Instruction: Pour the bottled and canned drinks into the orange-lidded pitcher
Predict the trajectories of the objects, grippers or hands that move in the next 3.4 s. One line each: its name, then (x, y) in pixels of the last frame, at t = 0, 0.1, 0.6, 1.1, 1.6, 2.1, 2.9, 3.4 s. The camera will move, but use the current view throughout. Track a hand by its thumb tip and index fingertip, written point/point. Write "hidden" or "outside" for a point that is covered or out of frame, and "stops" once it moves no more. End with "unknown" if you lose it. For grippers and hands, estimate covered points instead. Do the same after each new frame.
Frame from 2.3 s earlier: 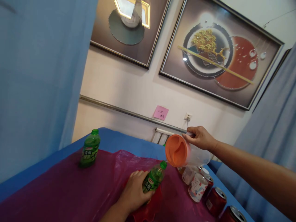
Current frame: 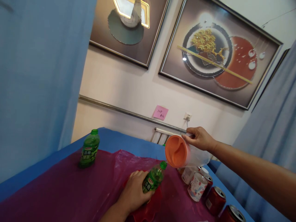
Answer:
clear pitcher with orange lid: (188, 153) (188, 153) (188, 154) (187, 157) (179, 167) (178, 170) (180, 168) (180, 168)
green plastic tea bottle: (154, 178) (154, 178) (154, 178) (154, 179) (152, 177) (151, 176) (151, 161) (160, 166)
left hand: (151, 192)/(152, 179) (151, 192)/(151, 179) (151, 192)/(151, 180) (151, 191)/(152, 179) (153, 185)/(151, 172) (154, 183)/(152, 171) (158, 168)/(151, 158) (174, 181)/(167, 166)
right hand: (182, 137)/(193, 139) (182, 137)/(193, 140) (182, 138)/(193, 140) (185, 139)/(196, 143) (194, 152)/(194, 162) (196, 166)/(191, 171) outside outside/(182, 210)

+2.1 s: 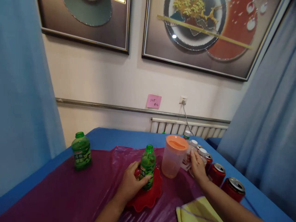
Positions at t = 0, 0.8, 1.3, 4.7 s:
green plastic tea bottle: (148, 167) (145, 154) (153, 158) (211, 175)
green plastic tea bottle: (81, 152) (81, 152) (81, 152) (129, 145)
left hand: (149, 175)/(146, 164) (150, 161)/(143, 151) (166, 172)/(159, 158) (136, 151)/(128, 148)
right hand: (191, 151)/(188, 156) (180, 216)/(177, 208) (182, 205)/(180, 194) (185, 202)/(186, 210)

